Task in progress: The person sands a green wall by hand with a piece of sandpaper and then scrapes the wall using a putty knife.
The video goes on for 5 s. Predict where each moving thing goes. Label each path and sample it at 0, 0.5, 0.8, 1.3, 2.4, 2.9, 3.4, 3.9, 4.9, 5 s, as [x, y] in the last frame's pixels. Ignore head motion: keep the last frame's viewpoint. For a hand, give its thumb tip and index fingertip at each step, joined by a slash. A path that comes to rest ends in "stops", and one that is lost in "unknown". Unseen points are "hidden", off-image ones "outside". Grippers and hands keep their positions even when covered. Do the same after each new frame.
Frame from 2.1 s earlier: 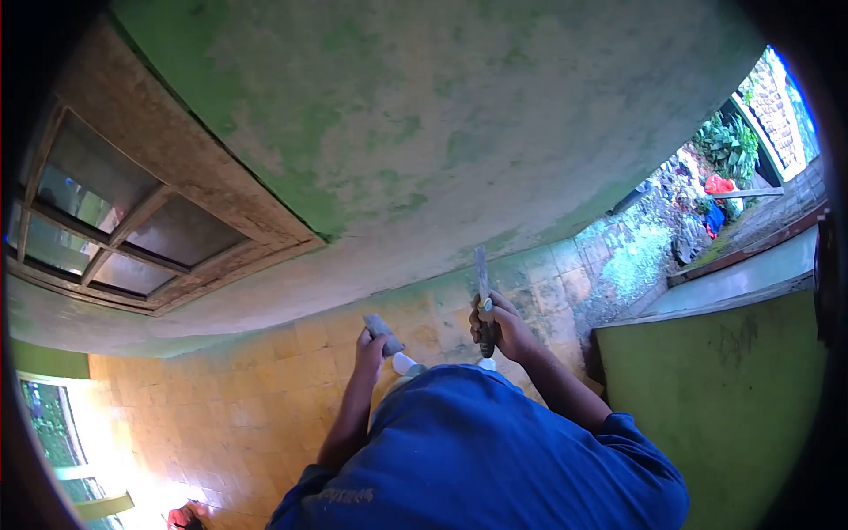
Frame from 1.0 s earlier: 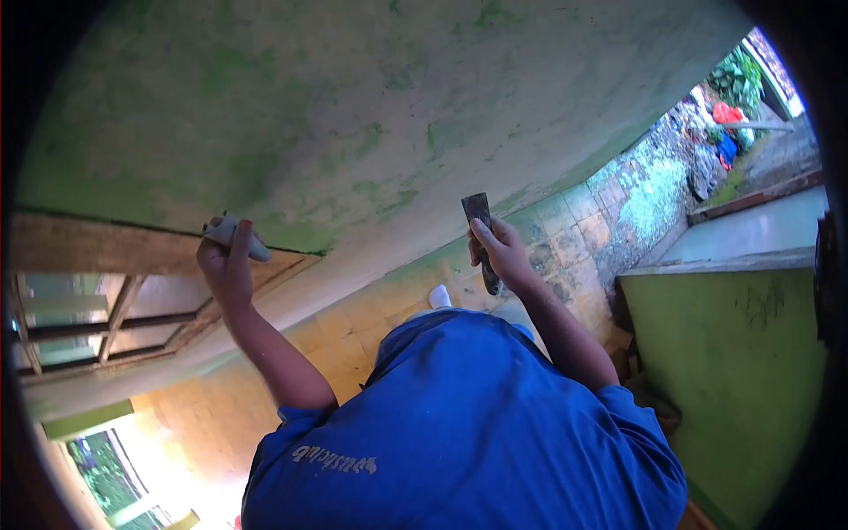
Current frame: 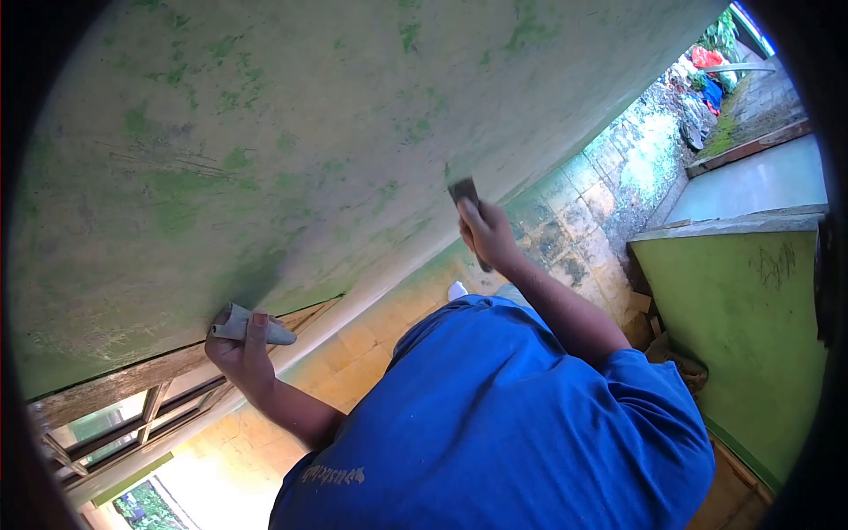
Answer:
metal putty knife: [473, 223] [468, 205] [477, 225] [473, 209] [481, 225] [485, 237] [478, 234] [470, 215] [478, 213] [485, 231]
right hand: [463, 205]/[465, 227] [457, 189]/[459, 212] [467, 200]/[470, 223] [463, 189]/[464, 215] [470, 197]/[472, 226] [470, 207]/[476, 233] [464, 205]/[469, 233] [460, 194]/[462, 221] [467, 188]/[468, 218] [471, 199]/[475, 231]

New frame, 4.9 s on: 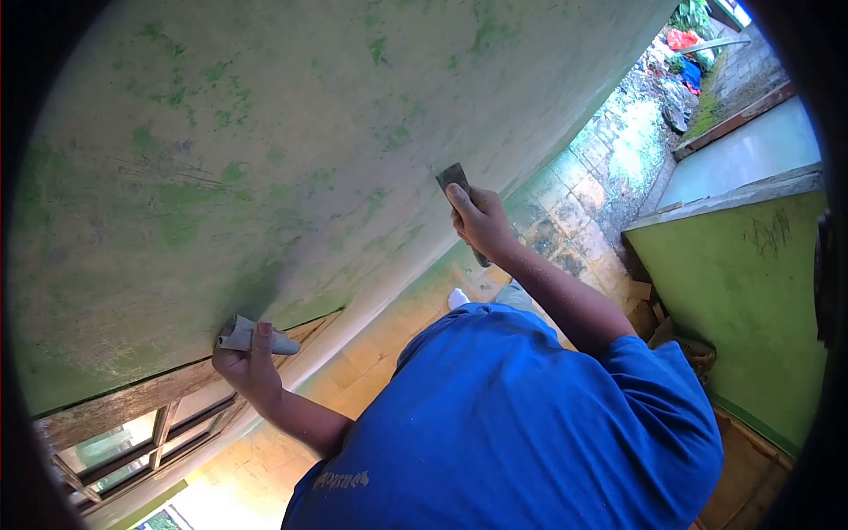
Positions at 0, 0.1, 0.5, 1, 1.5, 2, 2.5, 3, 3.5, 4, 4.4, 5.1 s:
metal putty knife: [465, 213] [474, 231] [472, 228] [475, 242] [463, 220] [462, 213] [467, 221] [474, 232] [474, 237] [464, 215] [464, 219] [474, 236]
right hand: [452, 190]/[457, 220] [458, 201]/[465, 232] [454, 199]/[461, 229] [455, 208]/[465, 237] [448, 198]/[456, 228] [450, 182]/[457, 216] [453, 191]/[461, 225] [456, 199]/[463, 231] stops

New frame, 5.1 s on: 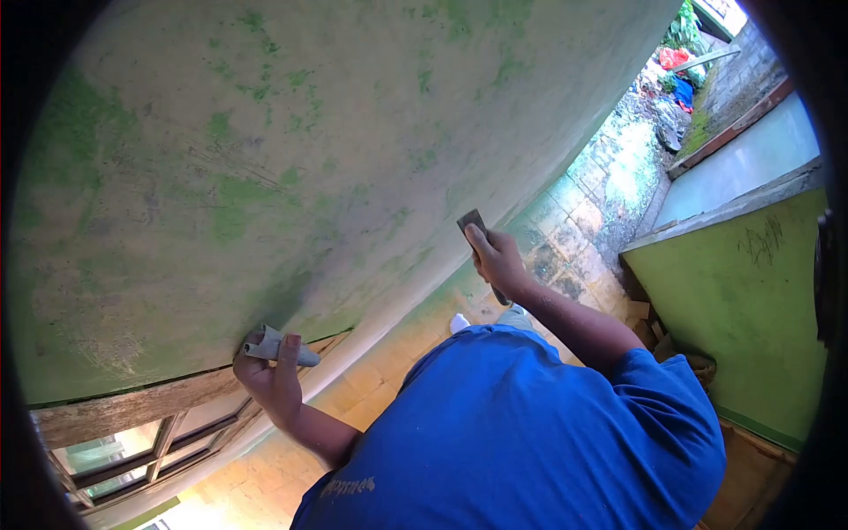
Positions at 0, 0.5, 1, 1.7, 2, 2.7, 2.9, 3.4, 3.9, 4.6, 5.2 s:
metal putty knife: [485, 256] [478, 246] [466, 227] [478, 242] [488, 249] [484, 235] [475, 230] [479, 228] [476, 239] [471, 235] [482, 247]
right hand: [467, 222]/[476, 251] [465, 217]/[472, 246] [458, 198]/[462, 233] [465, 211]/[471, 240] [469, 213]/[477, 247] [471, 205]/[475, 239] [460, 205]/[470, 238] [468, 199]/[475, 233] [462, 212]/[467, 244] [461, 214]/[467, 243] [466, 219]/[472, 250]

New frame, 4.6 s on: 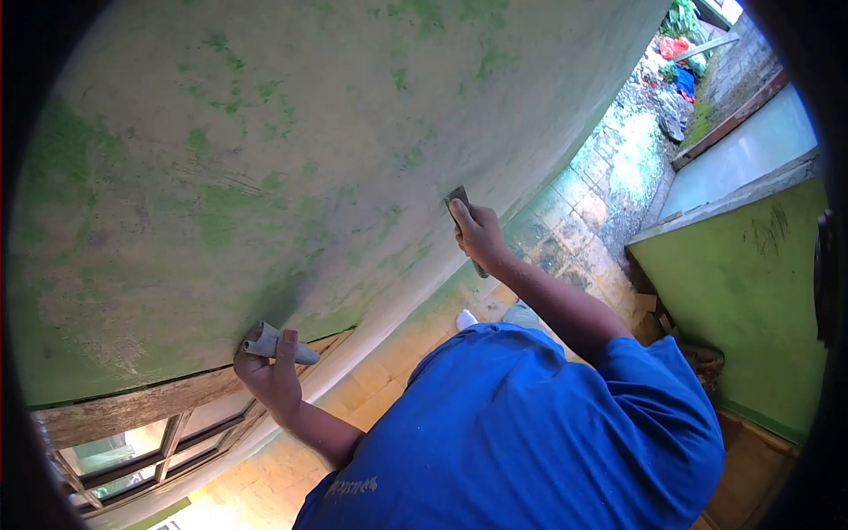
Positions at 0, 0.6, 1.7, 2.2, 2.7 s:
metal putty knife: [468, 231] [479, 243] [472, 227] [478, 232] [488, 245]

